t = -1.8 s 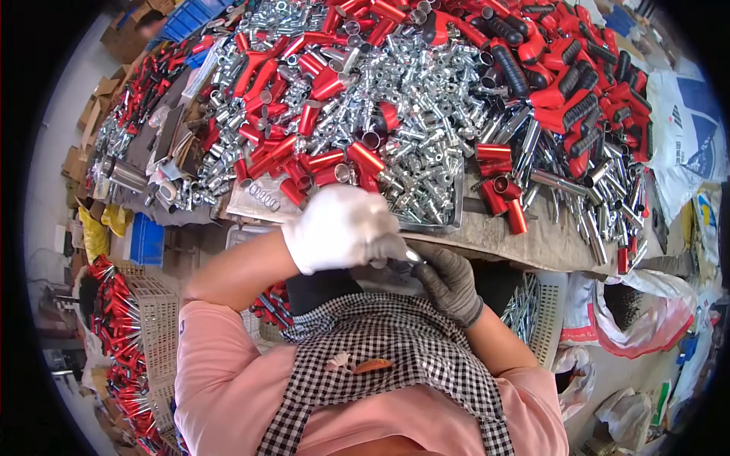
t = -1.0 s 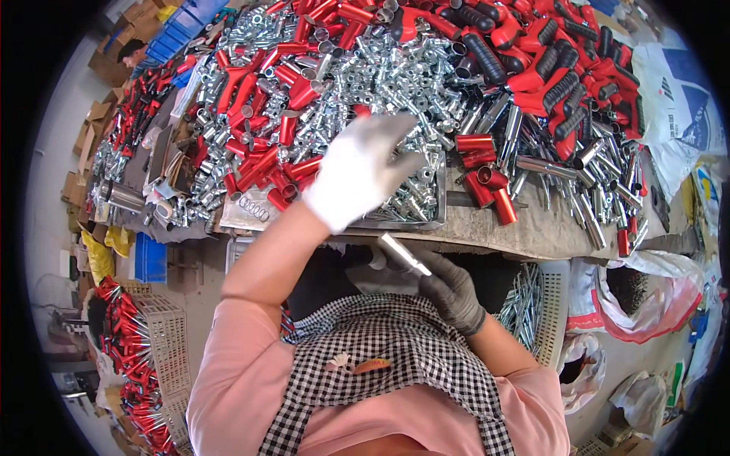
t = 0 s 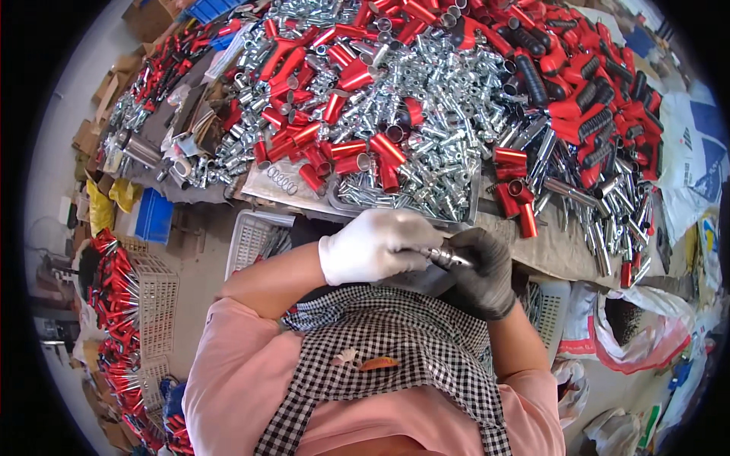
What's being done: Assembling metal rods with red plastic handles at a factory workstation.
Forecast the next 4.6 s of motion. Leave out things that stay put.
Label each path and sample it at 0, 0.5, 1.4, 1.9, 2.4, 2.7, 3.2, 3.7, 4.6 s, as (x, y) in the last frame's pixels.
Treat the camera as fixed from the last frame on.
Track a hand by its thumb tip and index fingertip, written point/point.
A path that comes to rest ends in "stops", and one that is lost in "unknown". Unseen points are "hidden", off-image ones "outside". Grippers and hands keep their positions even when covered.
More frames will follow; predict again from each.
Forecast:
slim steel inner rod: (454, 260) (450, 269) (472, 256) (468, 251) (467, 260) (468, 275) hidden hidden hidden
small steel fitting: (431, 252) (440, 244) (451, 234) (449, 230) (445, 236) hidden hidden hidden hidden
chrome outer barrel tube: hidden hidden (579, 158) (413, 166) (399, 189) (422, 243) (406, 281) (426, 252) (444, 261)
left hand: (418, 267)/(432, 244) (424, 278)/(434, 259) (569, 180)/(557, 164) (412, 169)/(397, 120) (389, 189)/(379, 150) (396, 227)/(400, 225) (391, 279)/(403, 275) (366, 190)/(370, 184) (425, 266)/(427, 257)
right hand: (446, 274)/(452, 242) (429, 285)/(435, 235) (465, 269)/(472, 252) (464, 271)/(472, 251) (461, 275)/(471, 254) (453, 280)/(465, 259) (407, 302)/(413, 260) (430, 275)/(437, 250) (435, 273)/(445, 244)

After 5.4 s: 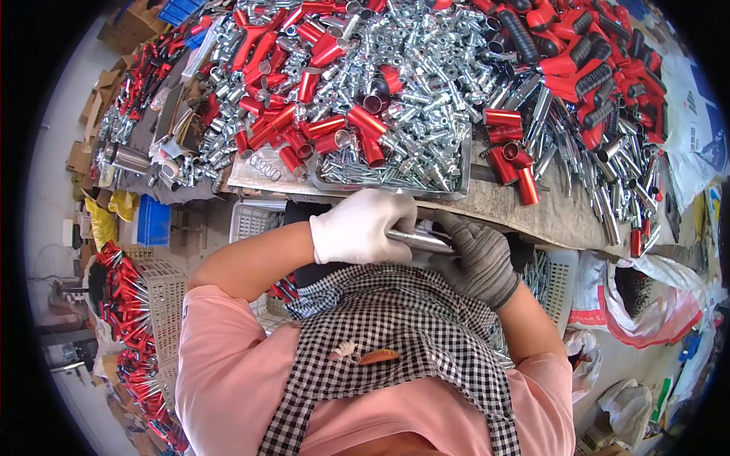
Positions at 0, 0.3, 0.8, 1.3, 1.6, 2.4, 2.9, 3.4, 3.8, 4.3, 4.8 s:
chrome outer barrel tube: (420, 241) (438, 221) (433, 212) (424, 229) (415, 238) (384, 293) hidden hidden hidden hidden hidden
red metal sleeve: (367, 122) (367, 122) (378, 161) (375, 181) (393, 193) (407, 232) (429, 209) (419, 200) (441, 190) (404, 206) (405, 210)
red and black pistol-grip handle: (576, 87) (576, 87) (576, 87) (576, 87) (576, 87) (576, 87) (576, 87) (565, 82) (569, 108) (538, 136) (490, 124)
left hand: (401, 258)/(396, 236) (393, 226)/(385, 169) (359, 150)/(360, 143) (359, 179)/(380, 152) (384, 196)/(406, 163) (414, 255)/(420, 250) (430, 230)/(423, 211) (418, 224)/(415, 205) (440, 203)/(431, 194) (410, 221)/(403, 206) (413, 224)/(402, 213)
right hand: (441, 256)/(442, 219) (455, 257)/(456, 223) (456, 250)/(438, 224) (443, 265)/(428, 227) (426, 257)/(403, 234) (494, 145)/(490, 136) (465, 200)/(461, 185) (573, 93)/(555, 57) (559, 116)/(567, 82) (532, 149)/(531, 97) (480, 145)/(511, 96)

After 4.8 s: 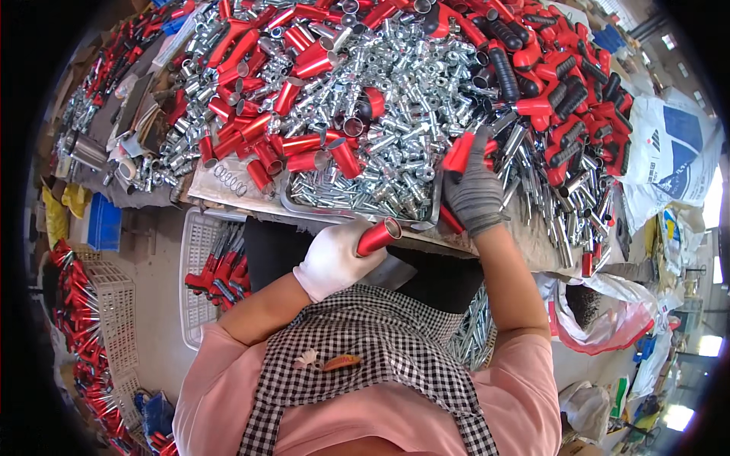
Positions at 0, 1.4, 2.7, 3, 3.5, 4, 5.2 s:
red metal sleeve: (378, 237) (378, 242) (370, 292) (372, 296) (372, 263) (378, 266) (371, 297)
red and black pistol-grip handle: (462, 155) (427, 232) (414, 304) (414, 308) (421, 285) (429, 284) (416, 305)
left hand: (384, 251)/(373, 239) (364, 255)/(363, 235) (352, 312)/(349, 292) (350, 330)/(348, 309) (340, 254)/(338, 246) (359, 267)/(350, 259) (343, 321)/(343, 310)
right hand: (449, 174)/(485, 129) (425, 253)/(424, 169) (427, 301)/(409, 292) (429, 307)/(407, 295) (409, 300)/(400, 260) (419, 300)/(408, 259) (421, 305)/(396, 296)

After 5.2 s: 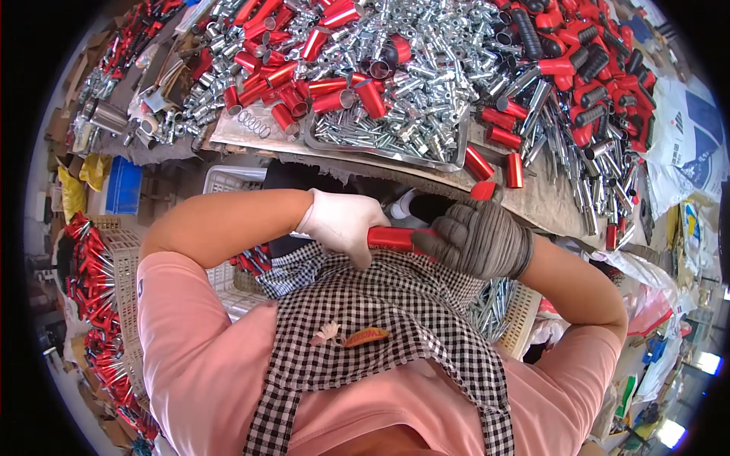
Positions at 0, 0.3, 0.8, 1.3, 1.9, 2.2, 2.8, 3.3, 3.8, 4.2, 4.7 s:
chrome outer barrel tube: hidden hidden hidden (300, 158) (306, 137) (307, 162) (312, 161) (310, 153) (307, 145) hidden hidden
red metal sleeve: (391, 238) (392, 210) (394, 211) (400, 192) (402, 193) (398, 207) (406, 202) (396, 230) (405, 202) (405, 203) (397, 206)
red and black pistol-grip handle: (439, 241) (443, 224) (443, 231) (447, 213) (453, 244) (449, 248) (456, 227) (444, 243) (448, 248) (456, 232) (447, 222)
left hand: (361, 263)/(361, 254) (366, 210)/(364, 200) (370, 211)/(367, 203) (371, 187)/(367, 181) (374, 170)/(379, 158) (368, 209)/(385, 173) (378, 192)/(370, 182) (375, 246)/(372, 235) (374, 177)/(367, 173) (385, 196)/(371, 181) (372, 219)/(360, 203)
right hand: (444, 250)/(418, 236) (429, 242)/(415, 204) (439, 232)/(424, 203) (425, 234)/(415, 188) (457, 220)/(427, 215) (443, 228)/(421, 224) (448, 228)/(431, 213) (454, 250)/(434, 221) (437, 235)/(428, 220) (433, 244)/(432, 216) (432, 236)/(427, 210)

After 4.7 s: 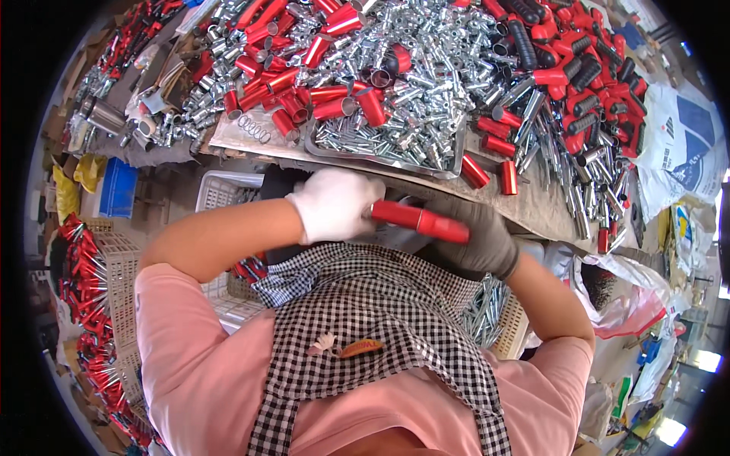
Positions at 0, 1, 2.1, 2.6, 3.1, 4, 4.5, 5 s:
chrome outer barrel tube: hidden (301, 128) (364, 205) (333, 201) (315, 185) (324, 200) (351, 218) (356, 227)
red metal sleeve: (396, 213) (342, 177) hidden hidden hidden hidden hidden hidden
red and black pistol-grip handle: (445, 228) (382, 228) (299, 261) (283, 259) hidden hidden hidden hidden
steel end cap: hidden hidden hidden hidden hidden (336, 116) (373, 200) (380, 212)
left hand: (371, 225)/(359, 209) (286, 105)/(274, 74) (368, 222)/(375, 223) (344, 214)/(356, 196) (335, 192)/(330, 165) (339, 214)/(335, 197) (371, 234)/(367, 214) (372, 244)/(374, 219)
right hand: (430, 242)/(425, 217) (368, 242)/(374, 185) (395, 187)/(385, 174) (357, 215)/(316, 171) (264, 72)/(270, 60) (338, 120)/(328, 91) (378, 216)/(346, 137) (381, 237)/(360, 165)

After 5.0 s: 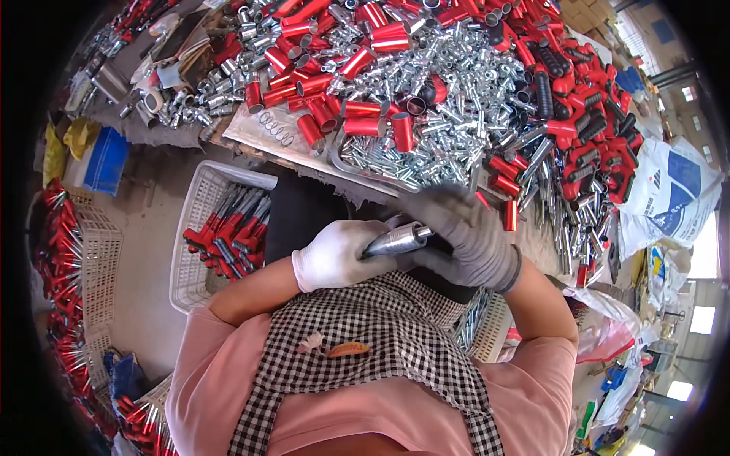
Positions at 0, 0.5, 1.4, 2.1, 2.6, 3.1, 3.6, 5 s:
chrome outer barrel tube: (372, 247) (374, 251) (361, 229) hidden hidden hidden hidden hidden
red and black pistol-grip handle: hidden hidden (424, 260) (405, 270) (405, 265) (405, 259) (405, 251) (227, 293)
steel end cap: (404, 238) (405, 244) (331, 209) hidden hidden hidden hidden hidden
left hand: (387, 265)/(391, 241) (389, 269)/(393, 245) (372, 227)/(375, 229) (401, 234)/(410, 239) (386, 248)/(383, 243) (381, 258)/(379, 255) (388, 264)/(385, 261) (226, 287)/(229, 283)
right hand: (407, 263)/(405, 195) (418, 253)/(417, 205) (412, 276)/(407, 244) (396, 253)/(396, 254) (378, 232)/(382, 229) (374, 245)/(382, 239) (404, 262)/(395, 241) (285, 259)/(282, 261)

